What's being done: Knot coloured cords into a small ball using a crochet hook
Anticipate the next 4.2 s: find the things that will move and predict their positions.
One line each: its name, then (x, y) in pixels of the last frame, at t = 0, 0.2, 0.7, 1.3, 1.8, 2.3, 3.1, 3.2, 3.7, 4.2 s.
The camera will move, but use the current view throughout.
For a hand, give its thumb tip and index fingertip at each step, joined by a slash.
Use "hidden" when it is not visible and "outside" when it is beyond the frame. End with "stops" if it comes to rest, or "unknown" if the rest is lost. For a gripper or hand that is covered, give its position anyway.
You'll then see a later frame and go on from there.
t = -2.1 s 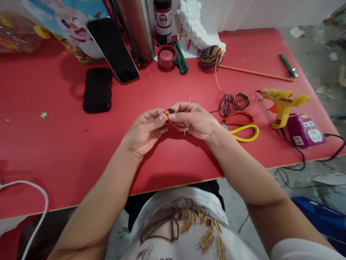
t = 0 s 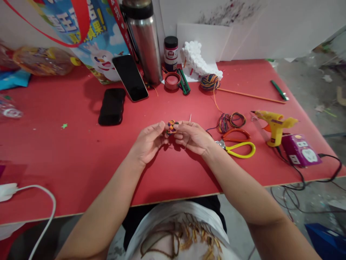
small multicoloured knotted cord ball: (172, 126) (173, 127) (172, 129) (169, 128) (171, 126) (181, 114) (180, 116) (178, 117) (177, 122) (162, 124)
thin metal crochet hook: (190, 121) (190, 121) (189, 122) (189, 126) (188, 131) (187, 139) (189, 138) (188, 138) (189, 131) (189, 132)
left hand: (168, 123)/(170, 128) (173, 129)/(169, 130) (172, 128)/(170, 133) (169, 129)/(168, 131) (174, 134)/(173, 130) (176, 134)/(174, 136) unknown
right hand: (173, 126)/(178, 129) (172, 129)/(176, 130) (168, 135)/(175, 134) (172, 132)/(175, 130) (174, 127)/(178, 131) (184, 115)/(186, 119) (185, 116)/(187, 117) (183, 118)/(184, 119) (178, 119)/(183, 124) (176, 118)/(176, 128)

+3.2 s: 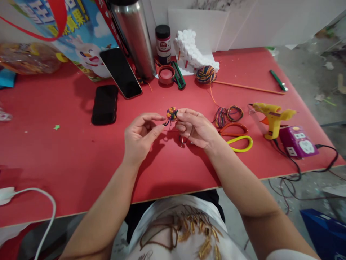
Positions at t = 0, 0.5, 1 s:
small multicoloured knotted cord ball: (172, 113) (171, 119) (156, 122)
thin metal crochet hook: (183, 135) (184, 128) (184, 128)
left hand: (163, 123)/(160, 119) (164, 125)/(160, 111) (159, 120)/(158, 114)
right hand: (177, 114)/(179, 115) (173, 116)/(178, 120) (170, 115)/(171, 125)

